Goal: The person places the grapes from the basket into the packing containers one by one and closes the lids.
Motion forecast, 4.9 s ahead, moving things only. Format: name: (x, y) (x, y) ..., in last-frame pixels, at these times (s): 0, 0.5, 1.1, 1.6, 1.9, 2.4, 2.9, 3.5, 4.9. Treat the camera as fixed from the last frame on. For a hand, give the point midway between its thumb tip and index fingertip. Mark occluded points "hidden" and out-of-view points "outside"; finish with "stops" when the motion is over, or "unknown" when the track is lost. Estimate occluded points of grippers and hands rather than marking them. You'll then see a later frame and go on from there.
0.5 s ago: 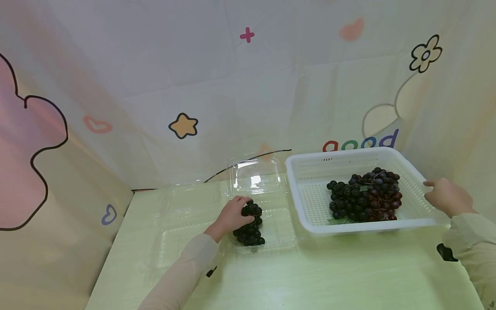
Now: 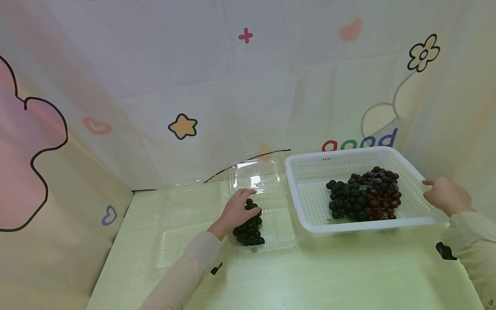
left hand: (260, 197) (278, 192) (297, 192) (311, 193) (313, 193) (322, 194) (328, 196) (331, 196) (354, 199)

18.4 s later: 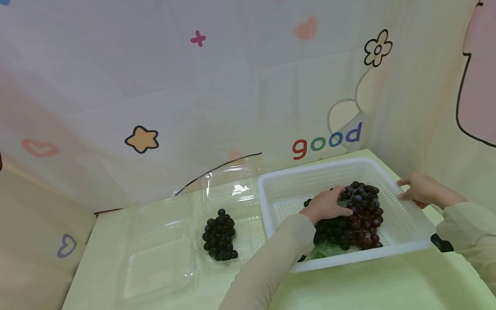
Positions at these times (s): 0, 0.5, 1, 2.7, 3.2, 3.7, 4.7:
dark purple grape bunch: (360, 198) (360, 197) (360, 198) (342, 198) (341, 200) (345, 199) (347, 200)
left hand: (346, 197) (348, 198) (348, 200) (320, 191) (318, 192) (339, 186) (344, 196)

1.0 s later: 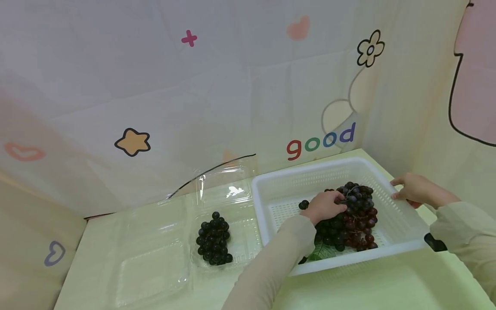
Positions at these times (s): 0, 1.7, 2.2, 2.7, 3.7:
dark purple grape bunch: (355, 198) (337, 198) (336, 201) (340, 199) (341, 200)
left hand: (343, 201) (315, 192) (313, 193) (334, 187) (339, 197)

